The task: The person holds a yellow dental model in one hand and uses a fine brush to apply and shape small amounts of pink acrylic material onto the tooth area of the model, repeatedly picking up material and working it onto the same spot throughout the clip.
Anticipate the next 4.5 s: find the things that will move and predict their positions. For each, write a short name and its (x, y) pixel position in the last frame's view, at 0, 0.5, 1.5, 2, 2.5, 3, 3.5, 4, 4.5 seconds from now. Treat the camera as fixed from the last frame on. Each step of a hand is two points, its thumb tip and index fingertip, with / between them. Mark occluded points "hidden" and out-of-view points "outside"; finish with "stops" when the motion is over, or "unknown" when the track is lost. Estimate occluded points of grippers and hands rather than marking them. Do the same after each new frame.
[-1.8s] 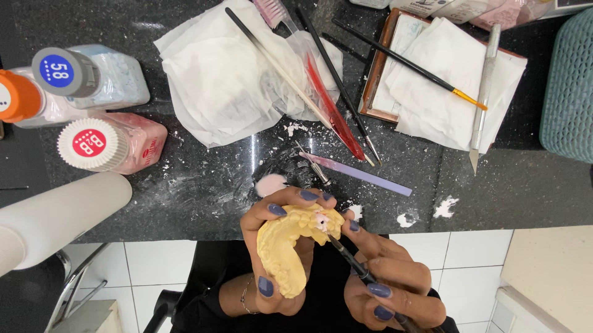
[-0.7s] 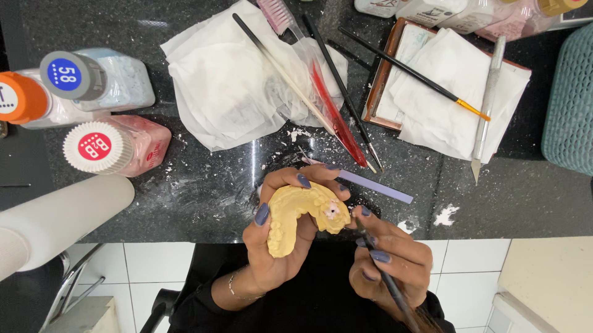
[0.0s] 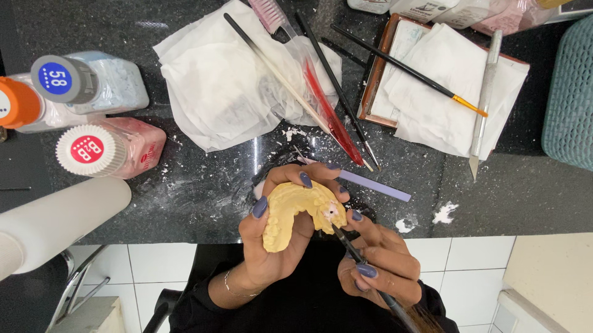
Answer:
yellow dental model: (294, 200) (296, 199) (294, 201) (286, 202) (277, 199) (271, 203) (269, 204) (271, 203) (271, 193)
fine brush with blue-gray handle: (380, 289) (374, 294) (371, 294) (412, 291) (382, 289) (368, 294) (365, 296) (367, 293) (433, 246)
left hand: (264, 201)/(304, 184) (266, 205)/(304, 182) (263, 205)/(301, 183) (252, 207)/(290, 184) (241, 215)/(273, 188) (225, 219)/(259, 197) (226, 217)/(260, 197) (227, 218)/(263, 199) (233, 205)/(272, 173)
right hand: (346, 261)/(375, 268) (352, 276)/(368, 267) (335, 255)/(361, 266) (398, 279)/(403, 259) (356, 274)/(374, 250) (342, 282)/(355, 260) (341, 285)/(357, 260) (339, 277)/(350, 253) (418, 238)/(427, 226)

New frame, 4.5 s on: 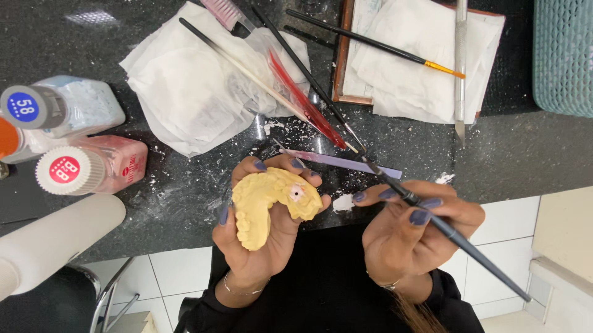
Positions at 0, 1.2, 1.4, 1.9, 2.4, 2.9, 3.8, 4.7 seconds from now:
yellow dental model: (265, 191) (216, 191) (215, 193) (207, 196) (199, 197) (290, 189) (297, 199) (305, 205)
fine brush with blue-gray handle: (434, 220) (387, 217) (383, 218) (376, 214) (387, 186) (449, 200) (432, 211) (442, 213)
left hand: (227, 207)/(264, 170) (171, 189)/(215, 186) (170, 191)/(213, 188) (159, 194)/(205, 190) (135, 215)/(198, 179) (260, 223)/(295, 162) (273, 222)/(307, 171) (303, 230)/(319, 180)
right hand: (416, 214)/(426, 201) (337, 206)/(333, 195) (334, 208)/(326, 196) (325, 198)/(321, 193) (371, 188)/(348, 186) (431, 208)/(420, 201) (394, 212)/(392, 206) (400, 227)/(391, 208)

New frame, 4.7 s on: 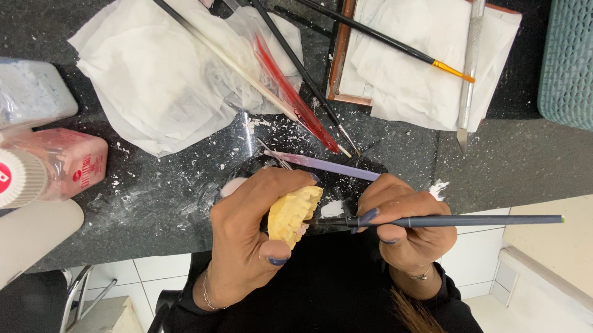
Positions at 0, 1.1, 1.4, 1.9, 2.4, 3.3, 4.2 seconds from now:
yellow dental model: (292, 212) (285, 212) (282, 213) (279, 209) (275, 206) (275, 207) (259, 197)
fine brush with blue-gray handle: (434, 221) (437, 229) (437, 236) (438, 244) (434, 246) (435, 245) (440, 231)
left hand: (289, 246)/(307, 181) (263, 245)/(297, 181) (250, 241)/(295, 181) (248, 245)/(286, 179) (241, 236)/(278, 175) (240, 240)/(279, 178) (287, 267)/(237, 173)
right hand: (390, 235)/(381, 212) (400, 238)/(385, 215) (392, 244)/(375, 222) (407, 251)/(386, 228) (406, 244)/(382, 225) (405, 240)/(380, 222) (428, 238)/(426, 214)

